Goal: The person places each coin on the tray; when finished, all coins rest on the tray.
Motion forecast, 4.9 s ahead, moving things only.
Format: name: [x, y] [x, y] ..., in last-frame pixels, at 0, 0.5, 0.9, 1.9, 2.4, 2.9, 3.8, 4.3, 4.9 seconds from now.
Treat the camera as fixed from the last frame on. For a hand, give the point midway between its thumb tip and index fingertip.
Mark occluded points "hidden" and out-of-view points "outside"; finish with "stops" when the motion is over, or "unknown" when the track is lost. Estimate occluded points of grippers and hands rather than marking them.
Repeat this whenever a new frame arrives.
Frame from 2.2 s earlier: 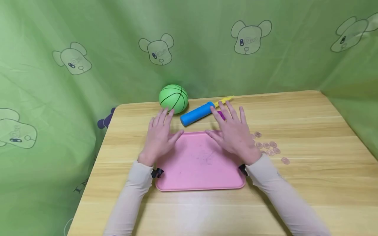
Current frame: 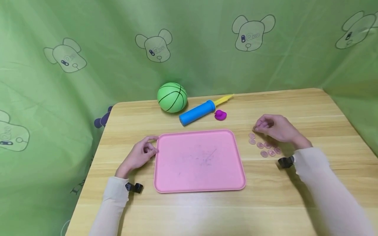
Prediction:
small metal coin: [255, 130] [220, 128] [190, 139] [177, 145] stops
small metal coin: [252, 136] [252, 136] [252, 136] [252, 136] [252, 136] [252, 135] [252, 133] [219, 137] [191, 143]
right hand: [263, 129] [229, 127] [199, 138] [185, 142] [223, 129] [260, 132] [259, 133] [228, 134] [199, 142]

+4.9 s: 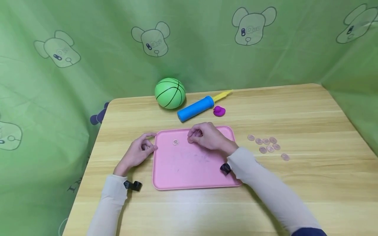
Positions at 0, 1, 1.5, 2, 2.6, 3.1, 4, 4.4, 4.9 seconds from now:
small metal coin: [251, 138] [251, 138] [251, 138] [251, 138] [251, 138] [251, 137] [228, 133] [214, 130] [197, 131]
right hand: [198, 139] [193, 139] [203, 130] [243, 126] [260, 137] [259, 138] [238, 133] [224, 131] [207, 131]

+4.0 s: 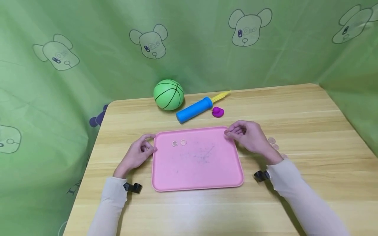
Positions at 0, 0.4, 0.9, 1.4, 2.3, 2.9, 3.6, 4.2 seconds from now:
small metal coin: [226, 134] [213, 130] [196, 132] [191, 140] stops
right hand: [236, 133] [222, 131] [206, 131] [200, 140] [202, 138] [230, 132] [257, 138] [264, 142]

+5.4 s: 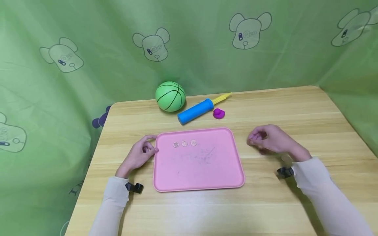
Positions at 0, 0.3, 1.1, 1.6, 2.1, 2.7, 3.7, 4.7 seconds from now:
small metal coin: [249, 142] [238, 141] [208, 140] [202, 141] stops
right hand: [257, 142] [248, 138] [217, 138] [211, 139] [211, 139] [228, 131] [277, 139] [279, 140]

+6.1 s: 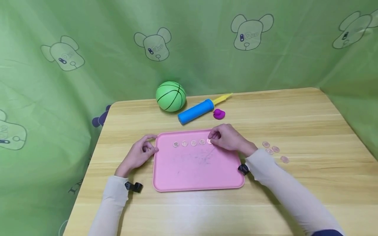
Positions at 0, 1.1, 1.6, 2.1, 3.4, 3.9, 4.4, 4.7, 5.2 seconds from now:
small metal coin: [266, 144] hidden [265, 144] [265, 141] [186, 147] [176, 151] stops
right hand: [219, 140] [253, 137] [271, 143] [272, 143] [195, 147] [186, 151] [187, 150] [199, 147] [234, 146]

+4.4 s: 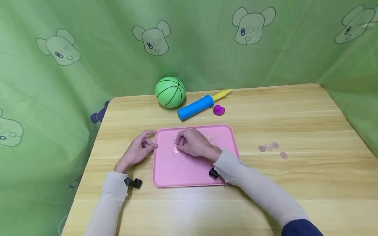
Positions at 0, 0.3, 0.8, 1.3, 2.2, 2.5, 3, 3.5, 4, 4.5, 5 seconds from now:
small metal coin: [262, 149] [262, 149] hidden hidden [259, 147] [240, 146] [205, 148] [188, 150] stops
right hand: [187, 146] [199, 143] [234, 143] [259, 146] [266, 148] [248, 146] [214, 147] [197, 149] [196, 147] [211, 140] [255, 140]

